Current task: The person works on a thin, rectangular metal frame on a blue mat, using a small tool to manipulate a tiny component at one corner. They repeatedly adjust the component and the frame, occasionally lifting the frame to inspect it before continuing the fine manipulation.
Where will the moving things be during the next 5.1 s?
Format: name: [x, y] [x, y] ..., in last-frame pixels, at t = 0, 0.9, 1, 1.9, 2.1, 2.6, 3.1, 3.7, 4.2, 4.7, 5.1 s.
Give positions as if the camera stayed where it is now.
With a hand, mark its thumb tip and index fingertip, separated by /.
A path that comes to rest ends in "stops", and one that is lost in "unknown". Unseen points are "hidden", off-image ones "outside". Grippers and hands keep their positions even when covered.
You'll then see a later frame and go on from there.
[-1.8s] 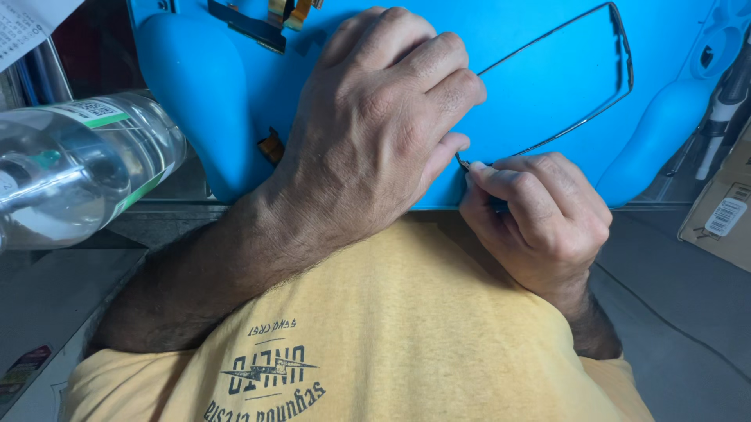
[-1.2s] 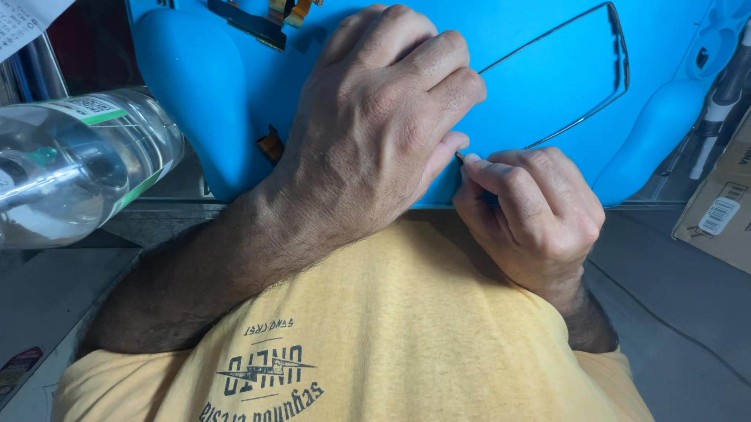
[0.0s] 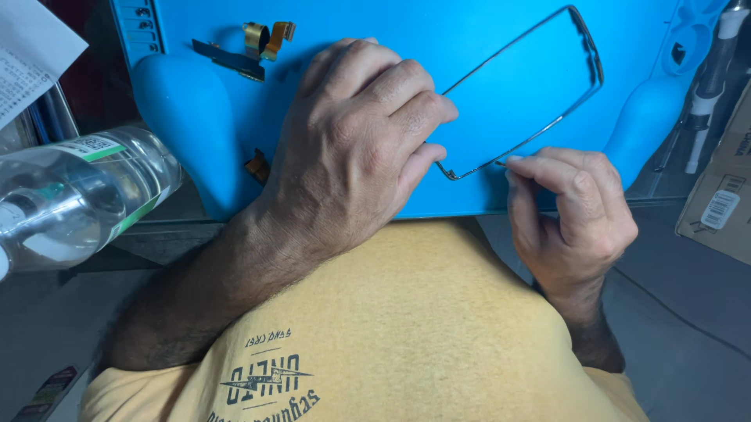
thin black rectangular frame: [507, 96] [530, 84] [531, 83] [524, 82] [523, 82] [522, 82] [524, 83] [519, 78] stops
small metal screwdriver bit: [500, 163] [467, 170] [469, 172] [461, 169] [471, 174] [467, 173] [457, 167] stops
left hand: [446, 155]/[445, 121] [460, 154]/[461, 102] [461, 156]/[459, 103] [459, 154]/[455, 100] [458, 154]/[455, 100] [458, 155]/[457, 101] [459, 156]/[455, 101] stops
right hand: [521, 156]/[517, 165] [475, 174]/[479, 174] [478, 175]/[478, 177] [470, 168]/[471, 174] [484, 164]/[490, 177] [479, 165]/[483, 176] [466, 165]/[472, 176] [467, 167]/[473, 177] [465, 167]/[473, 182] [466, 164]/[472, 177] [465, 163]/[468, 176]

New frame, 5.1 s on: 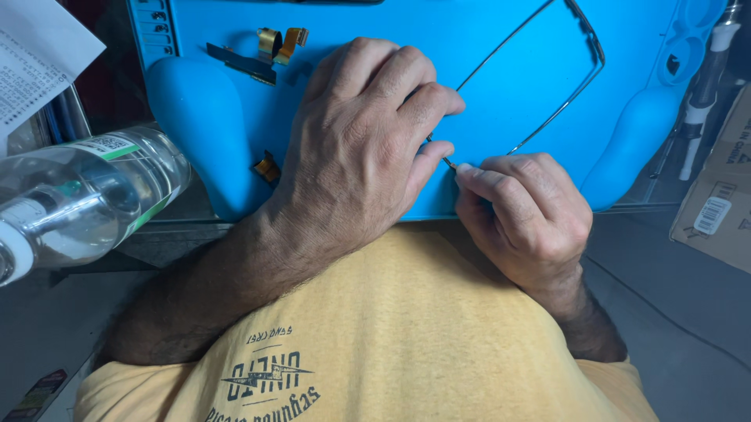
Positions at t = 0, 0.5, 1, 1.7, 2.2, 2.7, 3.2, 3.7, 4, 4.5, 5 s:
small metal screwdriver bit: [453, 168] [453, 167] [453, 168] [452, 168] [473, 173] [463, 204] [472, 202] stops
left hand: [457, 148]/[450, 107] [455, 149]/[449, 109] [456, 148]/[450, 107] [452, 152]/[449, 109] [454, 149]/[449, 109] [450, 136]/[442, 152] [458, 158]/[447, 177] [490, 156]/[456, 186] [484, 152]/[460, 181] [439, 151]/[444, 172] [429, 143]/[438, 160]
right hand: [465, 165]/[468, 178] [463, 164]/[468, 177] [462, 165]/[469, 178] [462, 167]/[468, 180] [489, 167]/[491, 177] [477, 208]/[475, 202] [484, 206]/[478, 200] [485, 209]/[480, 198] [485, 208]/[480, 199] [485, 204]/[479, 200] [482, 202]/[481, 199]

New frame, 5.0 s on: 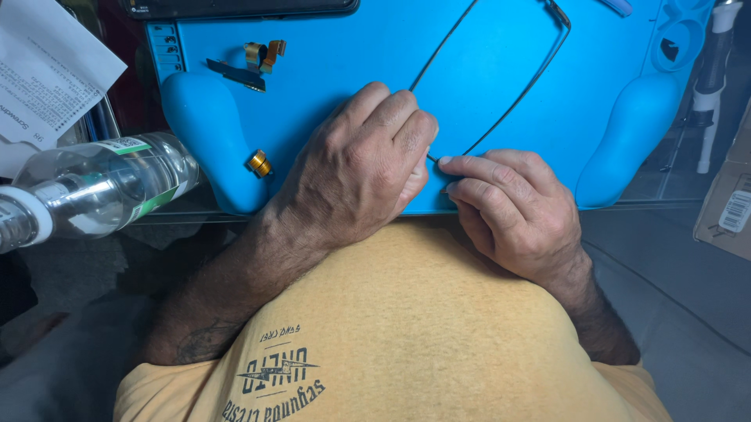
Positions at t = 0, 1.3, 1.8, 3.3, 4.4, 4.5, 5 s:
thin black rectangular frame: [483, 75] [484, 74] [482, 76] [461, 72] [470, 76] stops
left hand: [403, 138]/[408, 152] [365, 118]/[363, 130] [333, 104]/[325, 114] [403, 195]/[382, 143] [387, 142]/[377, 157] [384, 137]/[374, 157] [348, 126]/[360, 146]
right hand: [455, 192]/[457, 190] [454, 190]/[458, 190] [452, 190]/[457, 190] [457, 193]/[459, 189] [436, 196]/[441, 196] stops

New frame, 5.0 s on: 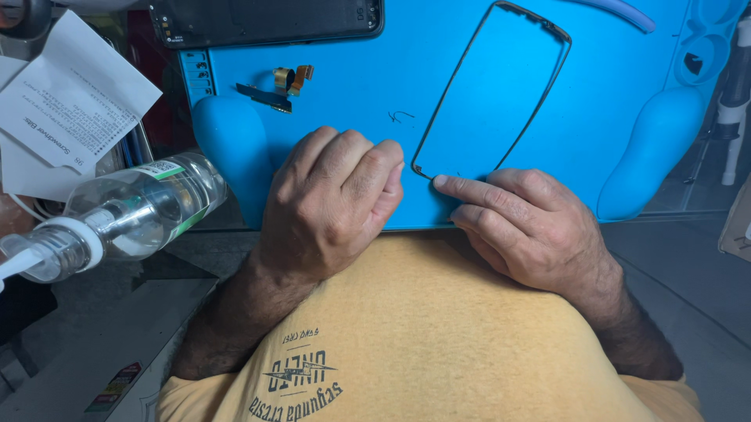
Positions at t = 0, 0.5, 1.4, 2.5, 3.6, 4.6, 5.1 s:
thin black adhesive strand: [408, 165] [395, 154] [378, 146] [376, 151] hidden hidden hidden
left hand: [374, 148]/[385, 168] [363, 132]/[364, 139] [337, 128]/[334, 129] [358, 123]/[363, 111] [459, 173]/[451, 152] [461, 181]/[457, 127] [459, 178]/[461, 124]
right hand: [459, 215]/[463, 214] [460, 215]/[467, 215] [461, 215]/[466, 215] [468, 217]/[471, 214] [471, 188]/[480, 188] [468, 189]/[476, 189] [470, 189]/[473, 188]

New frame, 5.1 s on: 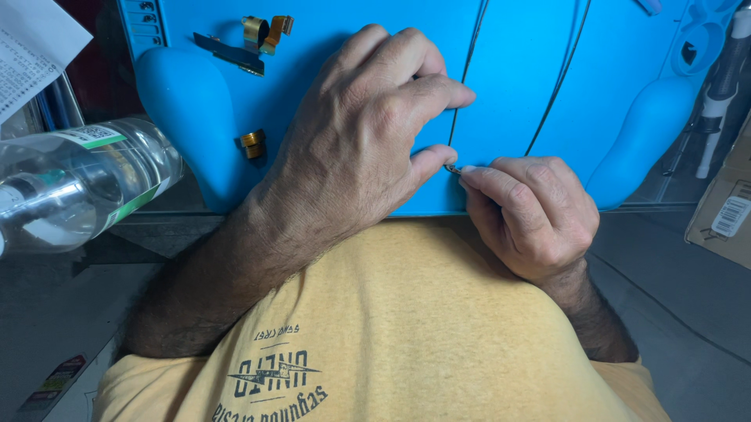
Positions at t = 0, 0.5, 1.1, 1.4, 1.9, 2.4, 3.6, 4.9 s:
right hand: [469, 176]/[472, 174] [469, 177]/[472, 176] [470, 175]/[470, 174] [466, 174]/[470, 173] [468, 179]/[469, 174] [469, 179]/[470, 174] [476, 180]/[479, 174] [485, 191]/[483, 176]

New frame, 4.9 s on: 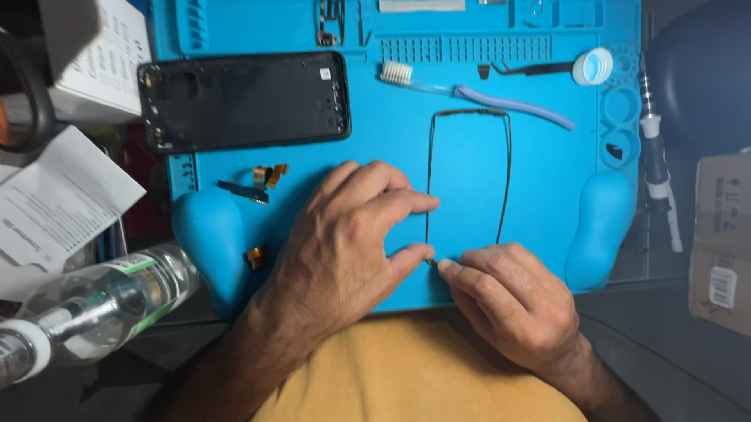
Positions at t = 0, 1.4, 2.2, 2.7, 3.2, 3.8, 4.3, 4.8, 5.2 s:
thin black rectangular frame: [468, 188] [467, 183] [468, 183] [468, 183] [468, 182] [468, 185] [475, 187] [482, 192] [479, 194]
small metal screwdriver bit: [433, 263] [432, 262] [434, 261] [432, 261] [429, 258] [488, 269] [483, 332] [575, 259] [571, 237]
left hand: [432, 257]/[434, 205] [431, 256]/[432, 205] [432, 255]/[432, 204] [432, 256]/[431, 205] [432, 255]/[432, 204] [426, 240]/[432, 208] [489, 337]/[474, 327] [461, 256]/[457, 255] [439, 251]/[446, 287]
right hand: [451, 279]/[448, 267] [446, 267]/[446, 265] [447, 266]/[448, 266] [445, 265]/[446, 264] [439, 266]/[443, 263] [492, 263]/[504, 268] [487, 349]/[495, 336] [582, 252]/[594, 256] [582, 231]/[589, 234]

